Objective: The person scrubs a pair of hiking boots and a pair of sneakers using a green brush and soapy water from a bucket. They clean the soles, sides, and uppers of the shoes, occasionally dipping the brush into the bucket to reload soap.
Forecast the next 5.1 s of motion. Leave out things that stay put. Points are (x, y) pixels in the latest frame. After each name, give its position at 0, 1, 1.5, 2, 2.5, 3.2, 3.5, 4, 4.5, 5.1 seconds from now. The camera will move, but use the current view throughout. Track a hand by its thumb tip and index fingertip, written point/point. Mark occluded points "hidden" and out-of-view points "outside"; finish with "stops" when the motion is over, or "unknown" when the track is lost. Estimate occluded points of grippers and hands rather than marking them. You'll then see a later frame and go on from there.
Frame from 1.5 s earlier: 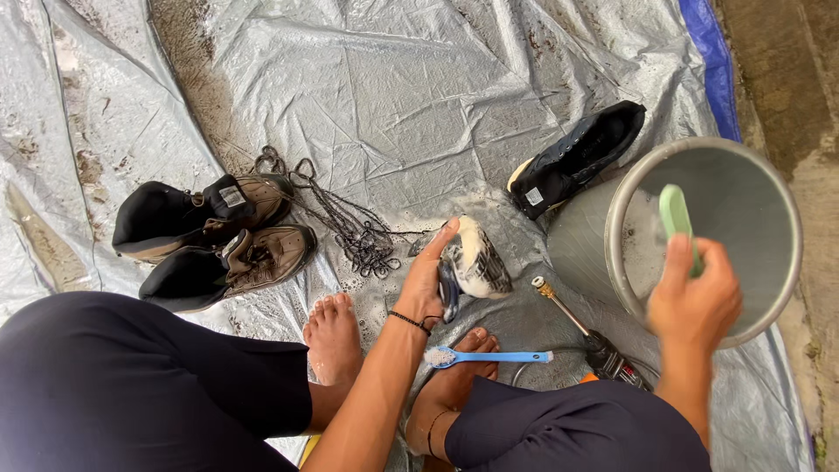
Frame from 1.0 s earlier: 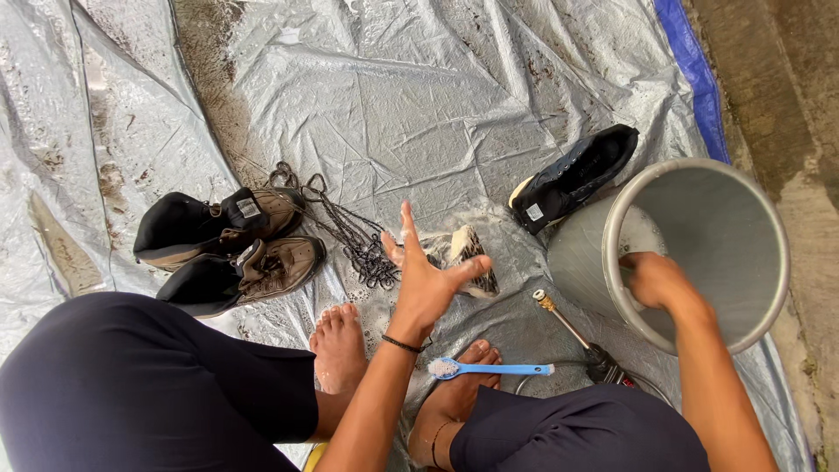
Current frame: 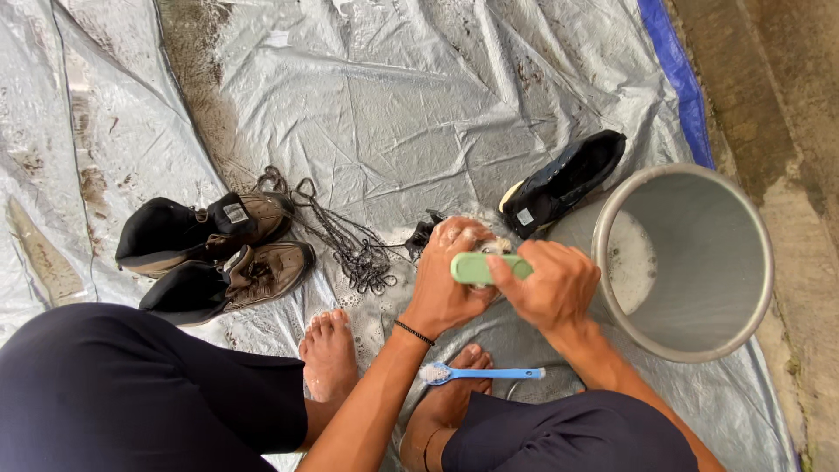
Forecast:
green scrub brush: (489, 269) (480, 248) (470, 271) (485, 268) (520, 218) (688, 203) (624, 257) (621, 266) (566, 269) (440, 318)
dark sneaker with cream sole: (461, 243) (461, 241) (456, 240) (457, 248) (460, 257) (420, 257) (430, 277) (453, 254) (453, 256) (469, 253)
left hand: (494, 274)/(490, 241) (483, 268)/(485, 228) (482, 272)/(483, 231) (489, 281)/(490, 241) (483, 280)/(488, 243) (444, 258)/(390, 234) (434, 271)/(403, 245) (409, 265)/(435, 282) (417, 259)/(444, 290) (424, 271)/(433, 294)
right hand: (490, 260)/(527, 274) (482, 235)/(509, 254) (474, 259)/(500, 278) (488, 257)/(516, 277) (526, 209)/(554, 235) (708, 203)/(675, 242) (651, 271)/(651, 277) (634, 262)/(626, 260) (584, 281)/(591, 292) (442, 331)/(474, 323)

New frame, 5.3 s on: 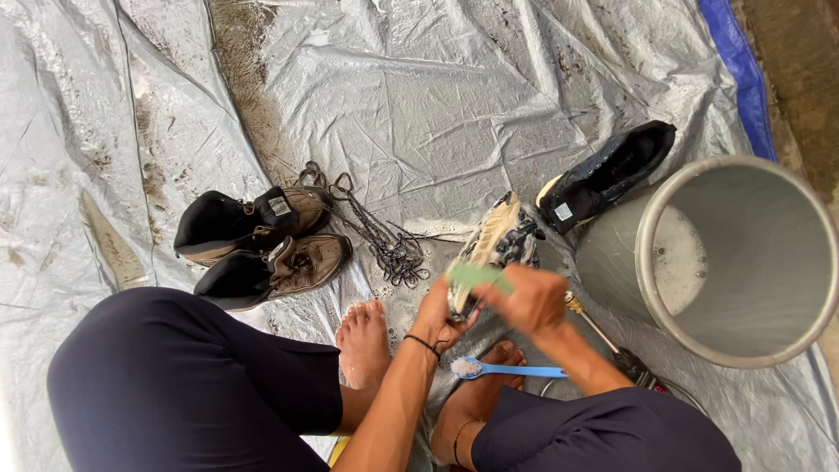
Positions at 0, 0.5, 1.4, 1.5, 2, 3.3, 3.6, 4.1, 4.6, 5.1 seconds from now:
green scrub brush: (480, 278) (479, 280) (510, 233) (507, 233) (471, 257) (523, 270) (478, 301) (529, 247) (522, 243) (487, 278)
dark sneaker with cream sole: (496, 252) (485, 255) (472, 268) (471, 270) (473, 273) (475, 273) (479, 270) (473, 274) (475, 274) (497, 258)
left hand: (455, 267)/(471, 290) (447, 261)/(460, 292) (435, 273)/(442, 302) (434, 275)/(440, 303) (432, 280)/(438, 305) (431, 279)/(438, 304) (429, 280)/(437, 306) (427, 282)/(437, 306) (425, 274)/(424, 297) (486, 304)/(454, 290)
right hand: (474, 293)/(510, 293) (475, 295)/(504, 290) (505, 241)/(532, 256) (498, 244)/(526, 262) (459, 268)/(497, 273) (512, 286)/(530, 296) (472, 317)/(500, 321) (521, 259)/(542, 276) (512, 258)/(530, 277) (480, 294)/(507, 306)

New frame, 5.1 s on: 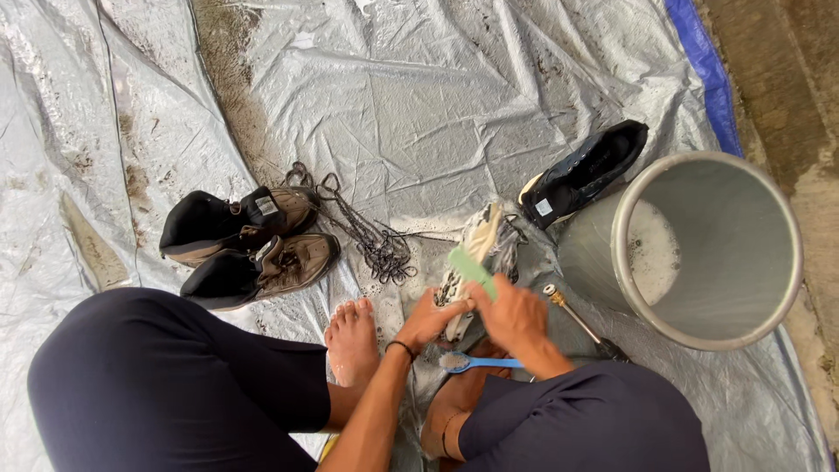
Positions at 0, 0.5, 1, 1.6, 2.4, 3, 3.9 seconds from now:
green scrub brush: (473, 273) (464, 319) (472, 246) (474, 237) (466, 312) (508, 310) (500, 311)
dark sneaker with cream sole: (482, 253) (454, 250) (440, 252) (446, 255) (459, 237) (470, 238) (480, 238)
left hand: (473, 298)/(442, 287) (416, 264)/(452, 287) (402, 265)/(441, 293) (414, 255)/(450, 286) (419, 246)/(463, 261) (434, 247)/(482, 268) (451, 243)/(477, 260)
right hand: (467, 288)/(493, 300) (467, 336)/(497, 319) (470, 262)/(495, 274) (466, 250)/(495, 264) (465, 329)/(493, 322) (503, 325)/(531, 323) (492, 326)/(521, 326)

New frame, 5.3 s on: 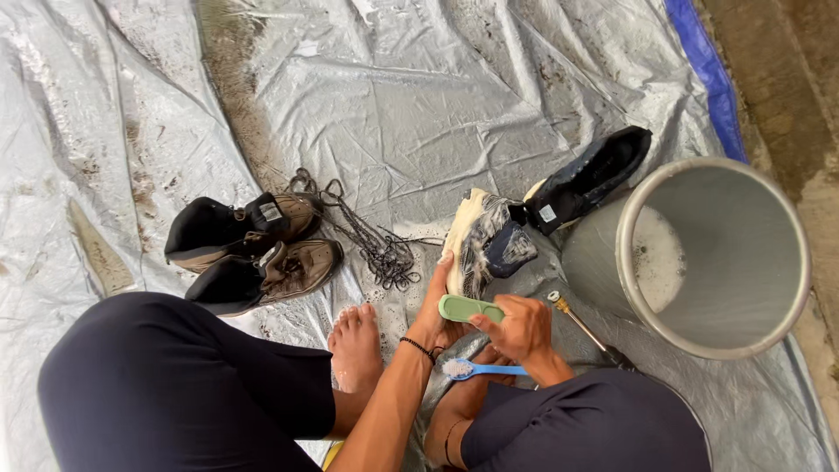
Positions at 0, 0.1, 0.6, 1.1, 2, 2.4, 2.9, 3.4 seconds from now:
green scrub brush: (471, 309) (467, 307) (462, 298) (511, 237) (516, 236) (506, 263) (692, 221) hidden
dark sneaker with cream sole: (482, 244) (480, 243) (468, 252) (479, 263) (474, 267) (465, 272) (428, 235) (447, 241)
left hand: (452, 263)/(474, 282) (447, 260)/(468, 286) (427, 264)/(450, 289) (457, 281)/(443, 274) (447, 297)/(429, 281) (424, 287)/(433, 300) (418, 236)/(355, 242) (412, 256)/(406, 252)
right hand: (473, 319)/(506, 323) (468, 314)/(502, 325) (464, 309)/(497, 317) (508, 261)/(537, 279) (505, 247)/(524, 273) (507, 277)/(531, 303) (689, 233)/(708, 260) (637, 281)/(633, 285)

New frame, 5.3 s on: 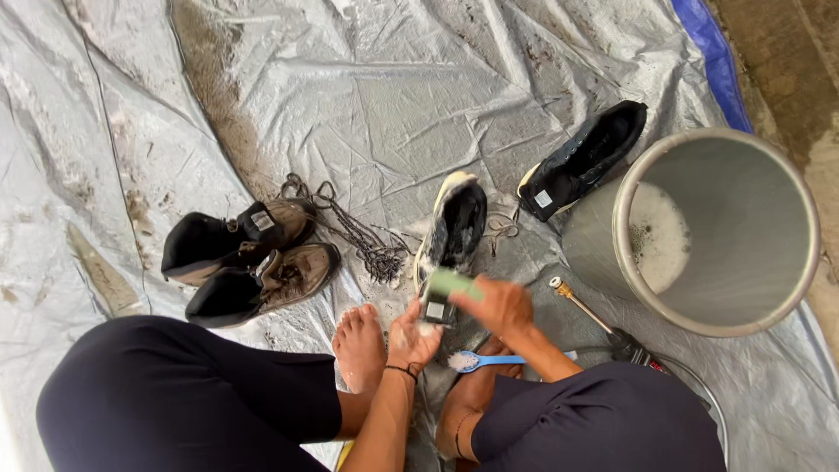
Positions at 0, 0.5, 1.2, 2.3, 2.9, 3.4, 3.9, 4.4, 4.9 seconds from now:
green scrub brush: (455, 285) (475, 296) (429, 326) hidden (689, 191) (467, 272) (476, 282) (521, 278) (731, 218)
dark sneaker with cream sole: (451, 236) (453, 235) (458, 228) (439, 235) (435, 242) (457, 282) (455, 291) (453, 299) (475, 258)
left hand: (423, 307)/(428, 293) (423, 288)/(433, 280) (459, 248)/(469, 224) (457, 239)/(444, 250) (431, 217)/(431, 215) (460, 239)/(451, 267) (455, 222)/(452, 236) (476, 244)/(447, 275) (538, 284)/(499, 296)
right hand: (449, 313)/(478, 307) (472, 297)/(493, 307) (448, 312)/(469, 308) (627, 242)/(639, 269) (695, 214)/(672, 236) (463, 298)/(492, 282) (478, 289)/(509, 296) (510, 290)/(536, 287) (689, 228)/(669, 242)

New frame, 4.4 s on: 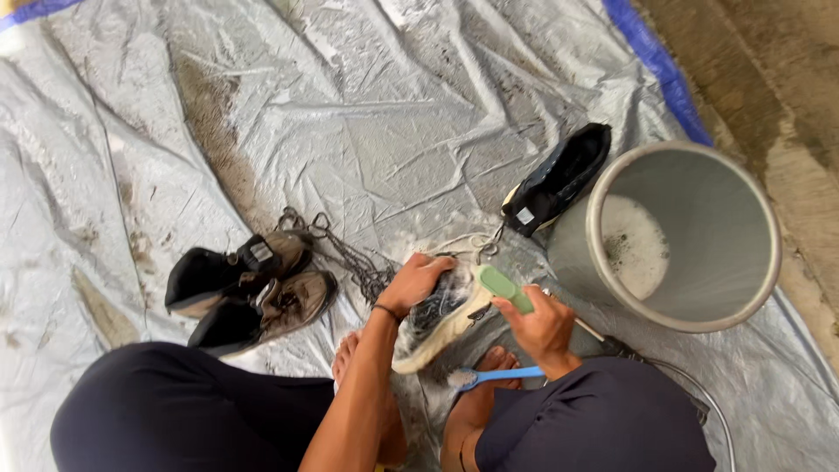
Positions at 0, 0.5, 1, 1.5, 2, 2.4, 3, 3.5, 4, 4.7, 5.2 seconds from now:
green scrub brush: (505, 288) (686, 218) (617, 257) (635, 234) (660, 227) (646, 231) (523, 298) (457, 329) (489, 319) (539, 335) (581, 324)
dark sneaker with cream sole: (440, 312) (460, 273) (463, 275) (465, 274) (462, 277) (459, 288) (447, 307) (445, 300) (451, 296) (465, 291) (446, 281)
left hand: (458, 258)/(433, 289) (520, 292)/(486, 307) (464, 295)/(446, 260) (477, 303)/(446, 264) (479, 301)/(443, 263) (466, 322)/(441, 277) (456, 346)/(430, 313) (438, 302)/(439, 311) (439, 293)/(459, 289) (441, 272)/(437, 279) (482, 231)/(432, 207)
right hand: (495, 301)/(520, 296) (651, 229)/(636, 244) (602, 248)/(598, 249) (626, 238)/(616, 243) (646, 238)/(624, 231) (636, 249)/(605, 248) (511, 311)/(504, 318) (466, 329)/(492, 330) (499, 329)/(525, 348) (541, 342)/(541, 364) (574, 338)/(562, 332)

